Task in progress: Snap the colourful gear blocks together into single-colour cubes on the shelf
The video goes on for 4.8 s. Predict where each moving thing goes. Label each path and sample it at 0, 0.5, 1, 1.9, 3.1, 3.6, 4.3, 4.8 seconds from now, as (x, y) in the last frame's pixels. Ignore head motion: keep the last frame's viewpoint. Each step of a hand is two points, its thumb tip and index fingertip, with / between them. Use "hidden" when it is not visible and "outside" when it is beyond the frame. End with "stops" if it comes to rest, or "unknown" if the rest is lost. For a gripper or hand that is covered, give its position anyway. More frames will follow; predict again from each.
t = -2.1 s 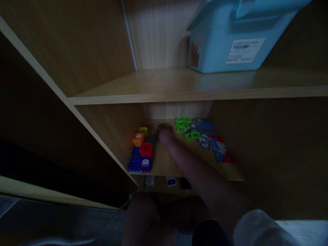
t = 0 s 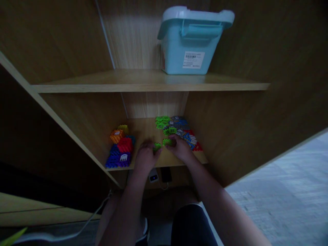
green gear tile: (167, 141) (167, 141) (164, 140) (158, 143) hidden hidden hidden hidden
green gear tile: (173, 130) (173, 130) (173, 130) (173, 130) (173, 130) (173, 129) (153, 139) (153, 143)
left hand: (159, 148)/(156, 148) (153, 148)/(156, 145) (152, 149)/(153, 143) (150, 148)/(154, 144) (150, 148)/(153, 145) (150, 148)/(153, 144) (155, 151)/(158, 142) (150, 148)/(152, 144)
right hand: (168, 146)/(169, 138) (168, 146)/(170, 136) (166, 144)/(169, 138) (159, 148)/(159, 140) (164, 140)/(164, 137) (170, 141)/(168, 137) (159, 149)/(153, 147) (156, 150)/(154, 145)

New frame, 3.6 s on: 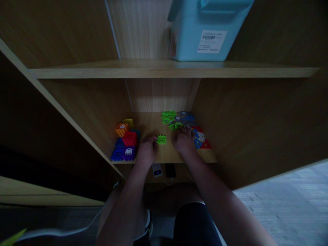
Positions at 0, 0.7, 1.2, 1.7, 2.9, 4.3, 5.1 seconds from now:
green gear tile: (179, 125) (158, 134) (158, 138) (159, 137) hidden hidden hidden
green gear tile: (173, 126) (173, 126) (173, 126) (173, 126) (173, 126) (173, 126) (168, 133)
right hand: (176, 137)/(173, 132) (164, 145)/(158, 142) (161, 146)/(159, 140) (162, 145)/(162, 141) (164, 143)/(165, 137) (170, 135)/(169, 133) (170, 137)/(173, 136)

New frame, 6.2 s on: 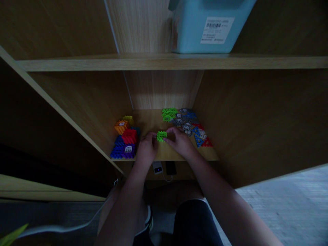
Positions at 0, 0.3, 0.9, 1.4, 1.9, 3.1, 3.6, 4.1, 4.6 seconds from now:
green gear tile: hidden hidden hidden (167, 118) (167, 118) (159, 126) (160, 129) (161, 133) hidden
left hand: (155, 141)/(157, 136) (155, 141)/(157, 136) (155, 141)/(157, 136) (154, 140)/(157, 136) (155, 140)/(157, 136) (158, 140)/(158, 128) (158, 140)/(158, 130) (154, 140)/(156, 132) (155, 140)/(157, 133)
right hand: (165, 139)/(166, 133) (165, 139)/(166, 133) (166, 136)/(167, 132) (174, 129)/(170, 123) (168, 127)/(166, 123) (163, 135)/(161, 131) (163, 136)/(164, 134) (165, 138)/(166, 136) (165, 139)/(166, 136)

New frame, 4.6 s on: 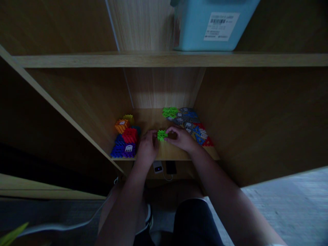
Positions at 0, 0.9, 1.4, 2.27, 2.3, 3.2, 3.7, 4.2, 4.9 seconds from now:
green gear tile: hidden hidden (167, 114) (165, 126) (164, 127) (158, 129) (162, 132) hidden hidden
right hand: (165, 139)/(167, 135) (166, 136)/(167, 134) (167, 120)/(168, 121) (167, 126)/(166, 121) (166, 127)/(165, 122) (162, 135)/(162, 127) (165, 137)/(165, 131) (165, 138)/(166, 132) (165, 142)/(164, 131)

